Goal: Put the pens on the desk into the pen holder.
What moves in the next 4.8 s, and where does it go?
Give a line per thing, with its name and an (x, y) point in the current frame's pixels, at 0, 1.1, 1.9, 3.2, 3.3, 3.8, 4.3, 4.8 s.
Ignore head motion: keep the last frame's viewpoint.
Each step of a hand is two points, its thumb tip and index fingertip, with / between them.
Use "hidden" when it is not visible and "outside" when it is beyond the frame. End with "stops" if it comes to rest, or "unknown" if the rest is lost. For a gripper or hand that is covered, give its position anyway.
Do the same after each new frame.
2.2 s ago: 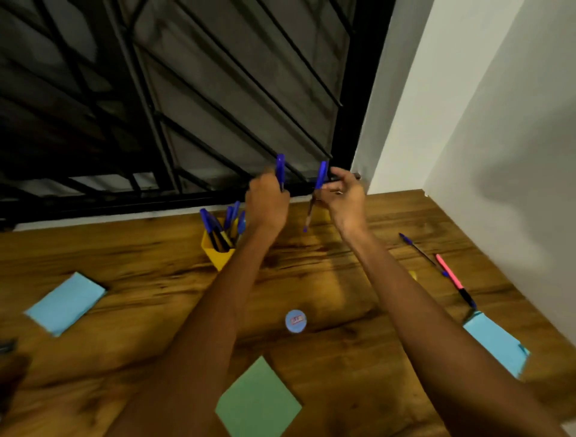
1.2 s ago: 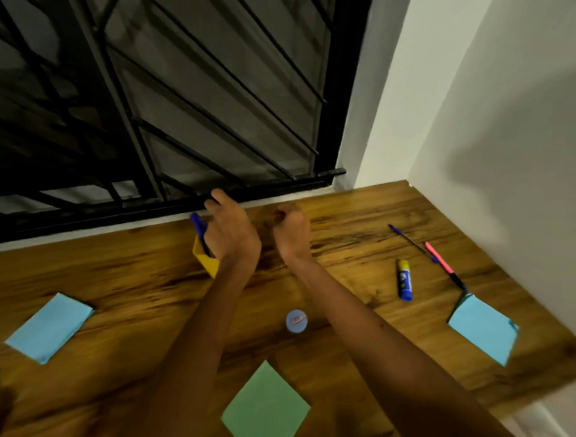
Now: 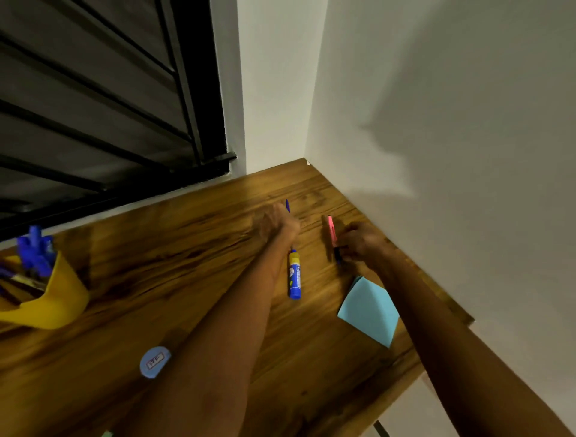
thin blue ballpoint pen: (291, 221) outside hidden hidden hidden hidden hidden hidden
pink and black pen: (334, 238) outside (14, 300) hidden hidden hidden hidden hidden
yellow pen holder: (43, 296) (43, 296) (69, 298) (414, 249) (410, 249) (405, 250) (405, 250) hidden
left hand: (300, 217)/(286, 213) outside (13, 298)/(22, 299) (299, 221)/(297, 211) (298, 220)/(295, 209) (280, 223)/(275, 212) (140, 269)/(136, 247) outside
right hand: (333, 243)/(336, 238) (11, 254)/(10, 259) (53, 329)/(95, 247) (391, 247)/(437, 264) (382, 243)/(434, 267) (370, 244)/(428, 281) (247, 264)/(294, 261) outside

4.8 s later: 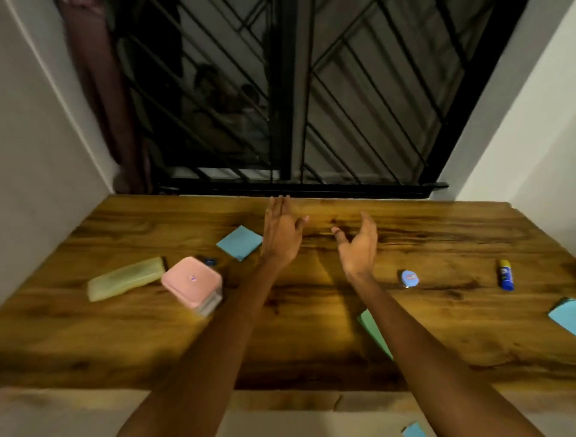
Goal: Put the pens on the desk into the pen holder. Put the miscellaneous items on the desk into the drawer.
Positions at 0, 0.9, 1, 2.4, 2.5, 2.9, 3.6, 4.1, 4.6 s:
wooden drawer: (171, 401) (171, 401) (171, 401) (180, 421) (182, 425) outside outside stops
translucent yellow pencil case: (126, 278) (126, 278) (126, 278) (126, 278) (126, 278) (126, 278) (126, 278) (126, 278) (140, 276)
left hand: (304, 213)/(284, 192) (160, 389)/(162, 356) (170, 392)/(173, 357) outside outside outside (89, 436)/(97, 415) (131, 315)/(114, 282) (126, 300)/(116, 271)
right hand: (335, 228)/(363, 213) (228, 384)/(218, 403) (238, 392)/(224, 396) outside outside outside outside/(137, 431) (170, 303)/(200, 258) (175, 311)/(199, 272)

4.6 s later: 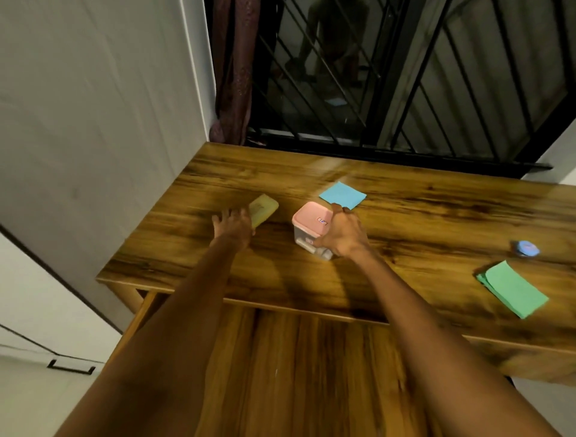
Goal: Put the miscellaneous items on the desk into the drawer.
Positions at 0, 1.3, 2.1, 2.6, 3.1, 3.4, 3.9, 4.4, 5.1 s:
clear box with pink lid: (315, 228) outside outside stops
translucent yellow pencil case: (255, 214) (174, 377) (165, 393) (159, 404) stops
small dark blue sharpener: hidden (315, 211) (315, 211) (315, 211) (318, 210) (320, 209) (305, 223) (201, 386) hidden
small round blue container: (527, 249) (527, 249) (527, 249) (527, 249) (527, 249) (490, 239) (422, 220) (263, 331) hidden
left hand: (253, 231)/(242, 204) (162, 384)/(174, 352) unknown
right hand: (309, 242)/(329, 211) outside/(151, 400) outside/(162, 410) (389, 269)/(394, 255) (475, 230)/(507, 221) (492, 248)/(502, 243) (421, 226)/(423, 216) (245, 333)/(249, 327) (237, 401)/(227, 426)

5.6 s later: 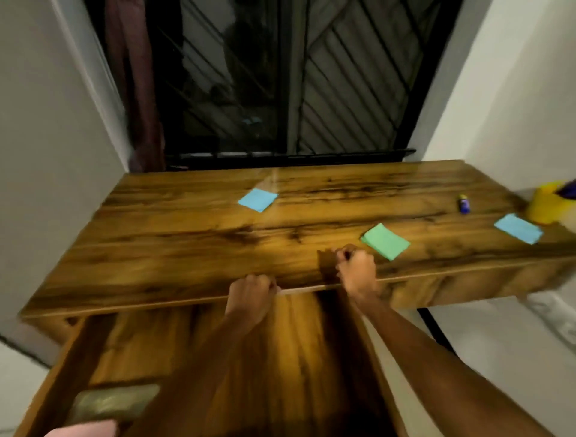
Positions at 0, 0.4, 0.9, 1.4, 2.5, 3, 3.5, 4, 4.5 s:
blue and yellow glue stick: (464, 205) (464, 205) (460, 197) (425, 188) (192, 432) (186, 398) hidden hidden hidden
green sticky notes: (385, 241) (385, 241) (389, 246) (377, 237) (216, 263) (222, 231) (231, 221) (233, 219) (256, 214)
blue sticky notes: (257, 200) (257, 200) (257, 200) (257, 200) (257, 200) (257, 200) (256, 201) (259, 194) (268, 211)
left hand: (279, 283)/(276, 283) (359, 219)/(351, 218) (395, 247)/(386, 219) (384, 231)/(374, 224) (199, 268)/(195, 267) (208, 235)/(201, 236) (219, 222)/(215, 223) (223, 226)/(220, 223) (250, 215)/(251, 212)
right hand: (334, 252)/(334, 262) (450, 213)/(466, 194) (455, 209)/(461, 205) (419, 197)/(425, 186) (189, 426)/(194, 407) (257, 228)/(260, 230) (252, 206)/(268, 192) (264, 187)/(267, 187) (274, 206)/(277, 208)

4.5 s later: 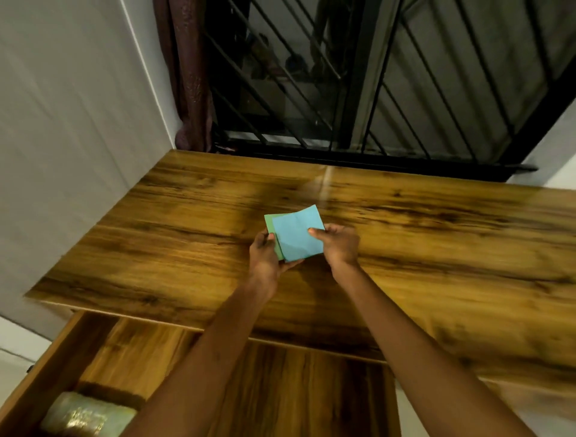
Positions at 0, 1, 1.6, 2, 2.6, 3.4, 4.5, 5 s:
green sticky notes: (281, 237) (446, 263) outside outside (520, 275) hidden hidden hidden
blue sticky notes: (299, 233) (444, 252) outside outside (518, 263) hidden hidden hidden
blue sticky notes: outside outside outside outside outside (321, 301) outside outside
left hand: (274, 235)/(278, 229) (432, 264)/(425, 249) outside/(570, 270) outside (508, 270)/(496, 256) (295, 277)/(303, 262) (172, 372)/(175, 344) outside
right hand: (307, 228)/(311, 232) (500, 258)/(507, 259) outside outside outside (311, 277)/(340, 232) (195, 361)/(198, 344) outside

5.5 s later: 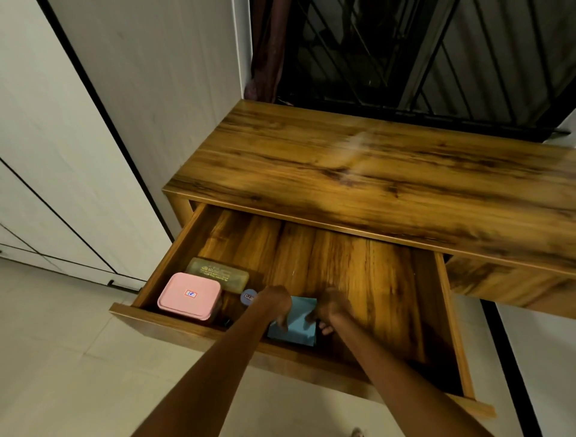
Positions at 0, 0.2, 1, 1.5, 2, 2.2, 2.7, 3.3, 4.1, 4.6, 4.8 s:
wooden drawer: (301, 304) (301, 304) (304, 290) (308, 267) (314, 248) (315, 243) (307, 237) stops
blue sticky notes: (294, 320) (300, 309) (300, 309) (300, 309) hidden hidden hidden hidden hidden hidden hidden
left hand: (287, 323)/(277, 301) (293, 335)/(282, 328) (293, 331)/(304, 293) (317, 272)/(318, 216) (316, 237)/(318, 198) (316, 234)/(320, 197) (314, 233)/(317, 204) (321, 236)/(315, 214) (350, 193)/(332, 165) (456, 199)/(447, 167) (513, 218)/(505, 185)
right hand: (304, 319)/(318, 309) (310, 315)/(314, 312) (307, 342)/(303, 283) (319, 276)/(340, 221) (327, 245)/(346, 202) (331, 242)/(345, 206) (335, 250)/(347, 217) (335, 237)/(345, 218) (362, 207)/(383, 186) (476, 208)/(500, 190) (536, 226)/(573, 212)

